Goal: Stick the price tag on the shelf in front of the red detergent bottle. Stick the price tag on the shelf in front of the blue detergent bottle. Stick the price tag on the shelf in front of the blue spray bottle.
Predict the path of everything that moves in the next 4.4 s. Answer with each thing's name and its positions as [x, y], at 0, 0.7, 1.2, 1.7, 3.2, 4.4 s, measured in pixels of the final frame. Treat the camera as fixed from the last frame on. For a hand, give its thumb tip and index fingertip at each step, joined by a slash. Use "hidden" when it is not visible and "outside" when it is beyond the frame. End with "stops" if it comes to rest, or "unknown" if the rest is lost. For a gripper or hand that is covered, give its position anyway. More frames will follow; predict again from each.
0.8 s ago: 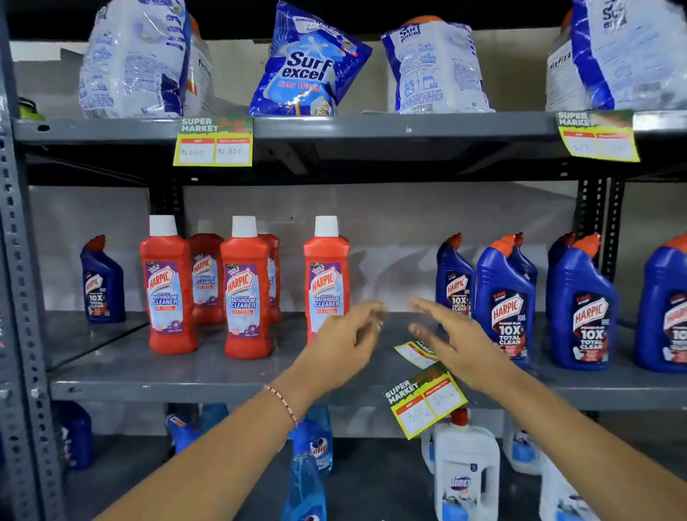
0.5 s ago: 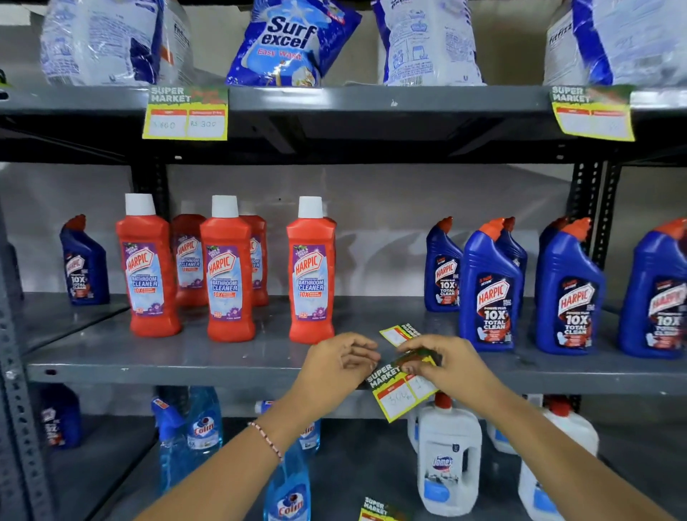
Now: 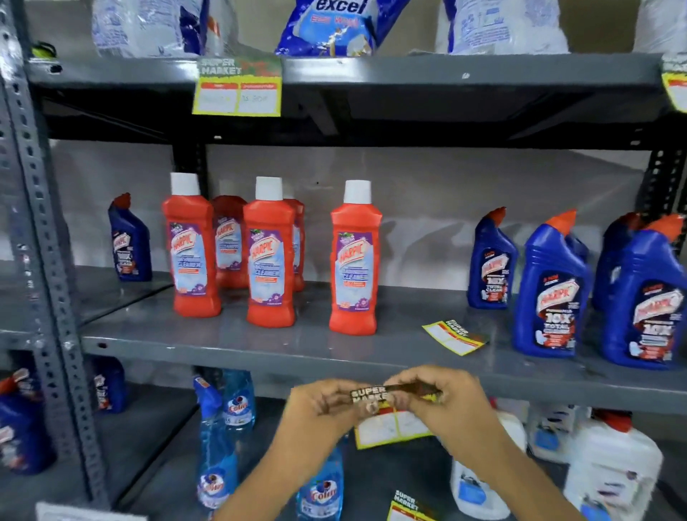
yellow supermarket price tag: [392, 417] [242, 373] stops
yellow supermarket price tag: [455, 336] [455, 336] [445, 329] [533, 383] [642, 417] hidden
left hand: [373, 412]/[375, 398] [225, 354]/[195, 359] [215, 365]/[205, 360] [510, 371]/[500, 344] outside outside
right hand: [390, 406]/[386, 395] [245, 361]/[255, 351] [440, 330]/[473, 332] [554, 388]/[551, 370] outside outside

